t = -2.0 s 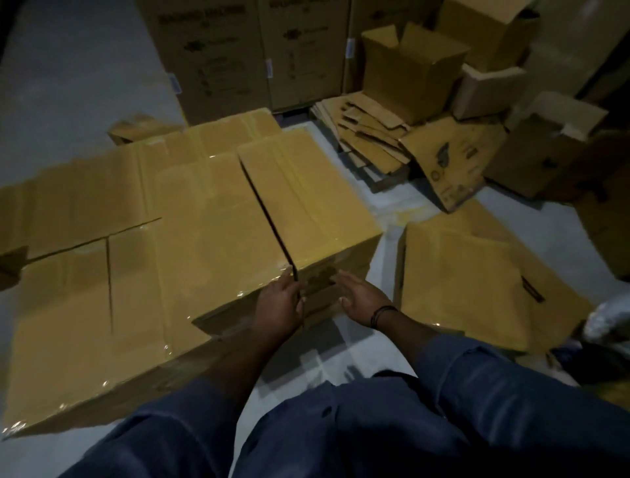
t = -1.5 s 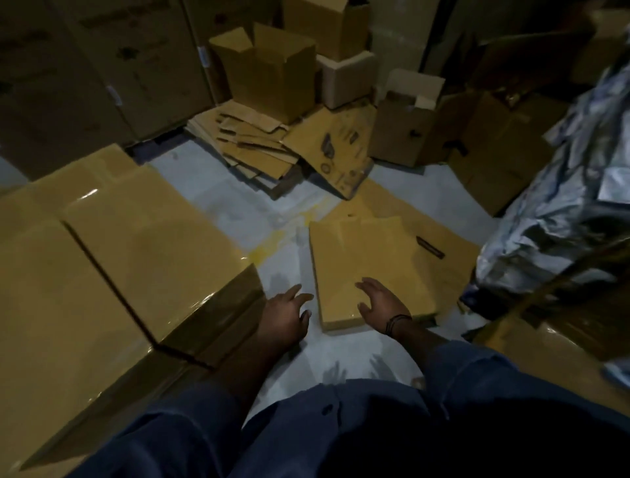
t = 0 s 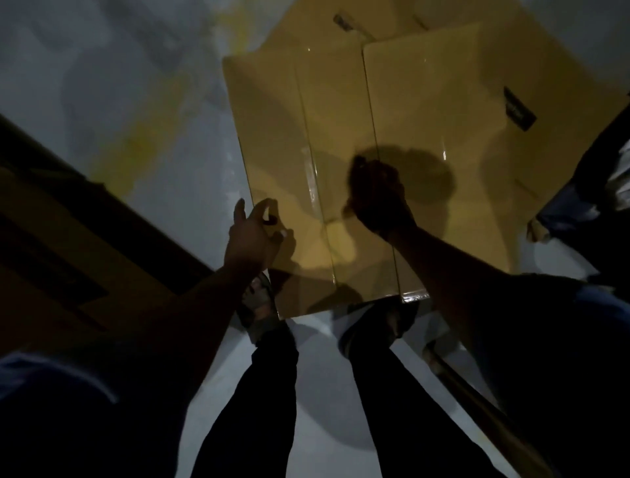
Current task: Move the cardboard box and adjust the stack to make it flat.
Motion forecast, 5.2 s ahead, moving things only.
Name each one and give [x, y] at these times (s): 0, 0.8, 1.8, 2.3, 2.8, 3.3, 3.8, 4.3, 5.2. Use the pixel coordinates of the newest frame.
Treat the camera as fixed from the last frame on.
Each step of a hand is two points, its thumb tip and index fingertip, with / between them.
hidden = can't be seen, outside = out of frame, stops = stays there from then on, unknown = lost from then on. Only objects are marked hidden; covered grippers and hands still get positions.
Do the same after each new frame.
long taped cardboard box: [313, 182] [297, 206] hidden hidden hidden hidden hidden hidden hidden
left hand: [288, 229]/[266, 203] [307, 232]/[247, 185] unknown
right hand: [347, 203]/[358, 180] [314, 226]/[332, 167] unknown

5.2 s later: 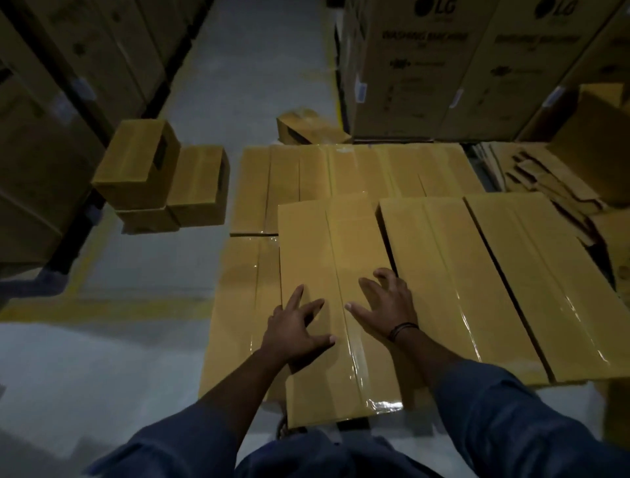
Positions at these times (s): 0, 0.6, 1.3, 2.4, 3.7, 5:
long taped cardboard box: [335, 301] [343, 302] [350, 306] [350, 301] stops
left hand: [337, 340]/[321, 298] [333, 352]/[327, 305] [329, 427]/[314, 375] [304, 407]/[314, 374] [300, 400]/[314, 372] [301, 409]/[316, 374]
right hand: [349, 304]/[362, 283] [354, 331]/[368, 295] [420, 421]/[421, 363] [415, 403]/[415, 369] [437, 391]/[426, 370] [433, 392]/[423, 369]

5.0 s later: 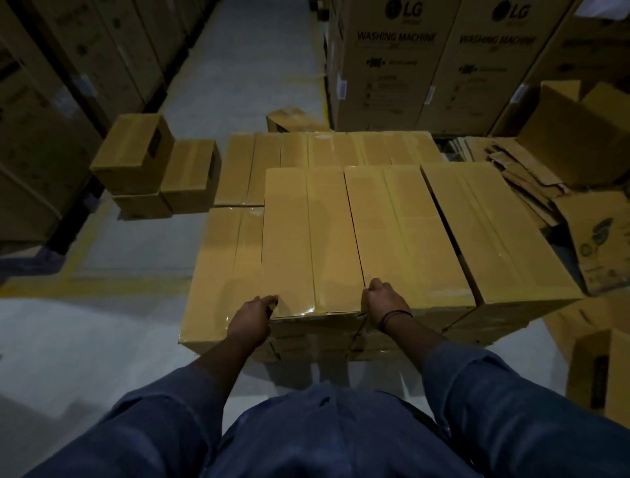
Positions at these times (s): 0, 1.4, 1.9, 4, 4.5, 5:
long taped cardboard box: [495, 232] [495, 232] [495, 232] [490, 222] [477, 233] [484, 235]
left hand: [262, 322]/[277, 296] [382, 335]/[385, 307] [503, 365]/[500, 335] [548, 230]/[521, 208] [522, 226]/[492, 210] [476, 246]/[448, 226]
right hand: [377, 309]/[371, 294] [425, 344]/[428, 314] [566, 394]/[570, 365] unknown

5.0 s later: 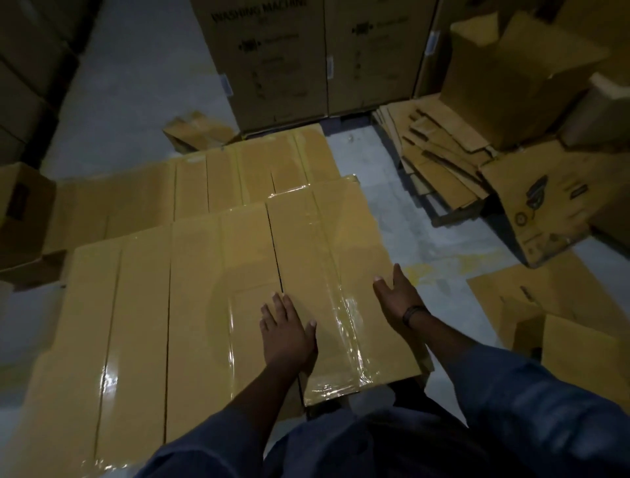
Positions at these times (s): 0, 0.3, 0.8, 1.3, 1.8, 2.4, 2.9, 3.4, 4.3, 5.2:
long taped cardboard box: [576, 355] [576, 355] [576, 355] [576, 355] [576, 355] [576, 392] [592, 398] outside outside outside
long taped cardboard box: [340, 286] [334, 282] [361, 261] stops
left hand: [313, 319]/[281, 295] [313, 332]/[289, 302] [393, 344]/[374, 307] [628, 470]/[601, 406] outside/[616, 413] [585, 403]/[557, 375] [602, 402]/[562, 370] outside outside outside
right hand: [374, 276]/[396, 263] [374, 295]/[399, 277] [453, 338]/[478, 318] outside outside [596, 407]/[618, 397] [612, 406]/outside outside outside outside

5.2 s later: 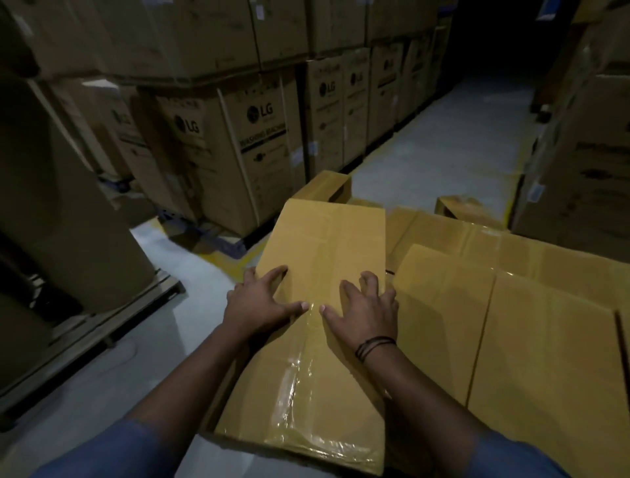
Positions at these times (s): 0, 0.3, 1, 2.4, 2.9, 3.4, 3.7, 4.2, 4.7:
long taped cardboard box: [317, 315] [314, 273] [321, 261] [332, 282] stops
left hand: [310, 302]/[283, 263] [307, 258]/[287, 231] [314, 243]/[311, 231] [292, 306]/[300, 285] [279, 332]/[280, 301] [269, 324]/[279, 307] [269, 319]/[282, 305] stops
right hand: [324, 305]/[344, 283] [321, 263]/[339, 250] [330, 248]/[346, 250] [315, 326]/[333, 307] [323, 373]/[351, 341] [331, 371]/[352, 350] [336, 366]/[352, 350] [340, 365]/[352, 352] [342, 368]/[352, 355]

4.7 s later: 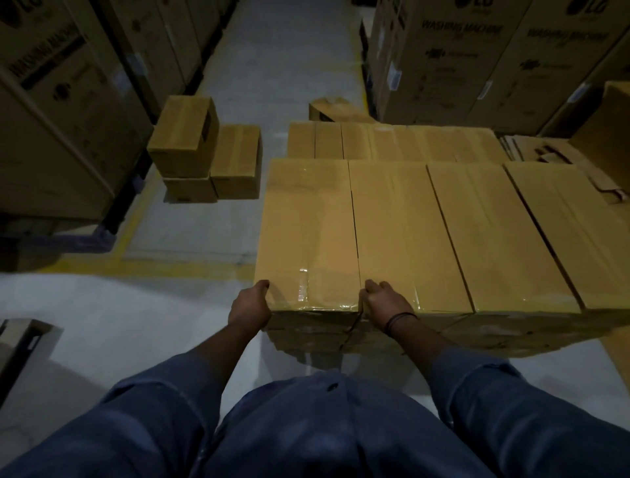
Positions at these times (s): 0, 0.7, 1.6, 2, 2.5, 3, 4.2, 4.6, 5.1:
left hand: [260, 309]/[266, 282] [263, 310]/[268, 282] [255, 272]/[266, 293] [246, 265]/[265, 290] [252, 272]/[268, 289] [261, 266]/[274, 269] [301, 257]/[297, 233] [317, 275]/[309, 248] [304, 261]/[290, 233]
right hand: [368, 313]/[367, 296] [373, 312]/[364, 296] [339, 299]/[345, 284] [290, 277]/[294, 258] [256, 270]/[261, 242] [258, 267]/[261, 237] [311, 259]/[326, 235] [333, 274]/[354, 245] [308, 258]/[320, 231]

